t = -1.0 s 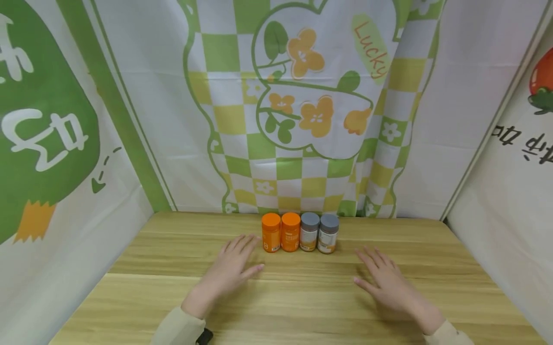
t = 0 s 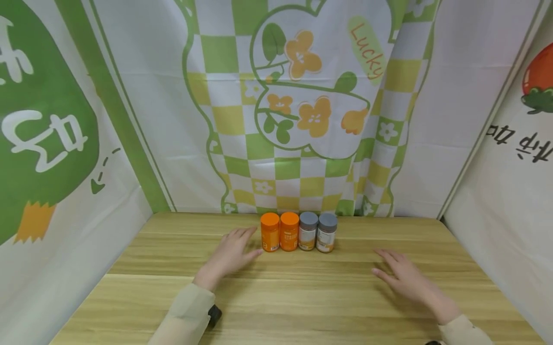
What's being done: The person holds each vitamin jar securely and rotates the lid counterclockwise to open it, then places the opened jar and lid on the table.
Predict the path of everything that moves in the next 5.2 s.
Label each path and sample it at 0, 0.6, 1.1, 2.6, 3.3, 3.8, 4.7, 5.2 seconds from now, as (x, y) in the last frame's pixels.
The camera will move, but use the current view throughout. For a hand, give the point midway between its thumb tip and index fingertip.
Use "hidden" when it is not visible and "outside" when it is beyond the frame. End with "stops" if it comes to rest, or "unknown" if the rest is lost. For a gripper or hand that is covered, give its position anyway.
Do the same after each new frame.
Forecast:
left hand: (253, 236) (256, 233) (259, 232) (264, 232) (261, 231) (258, 232) (256, 242) (258, 246)
right hand: (363, 257) (375, 257) (382, 256) (393, 256) (389, 255) (385, 255) (371, 254) (364, 256)

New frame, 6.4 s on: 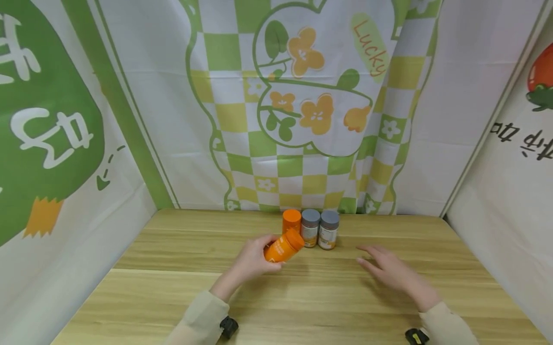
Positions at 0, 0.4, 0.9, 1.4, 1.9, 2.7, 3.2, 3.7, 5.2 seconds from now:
orange vitamin jar: (284, 246) (290, 249) (295, 252) (298, 252) (302, 254) (308, 256) (309, 258) stops
left hand: (275, 250) (280, 254) (285, 256) (287, 257) (291, 258) (296, 260) (298, 261) stops
right hand: (348, 250) (342, 250) (335, 248) (327, 245) (320, 242) (313, 239) (307, 242) (307, 245) (307, 247)

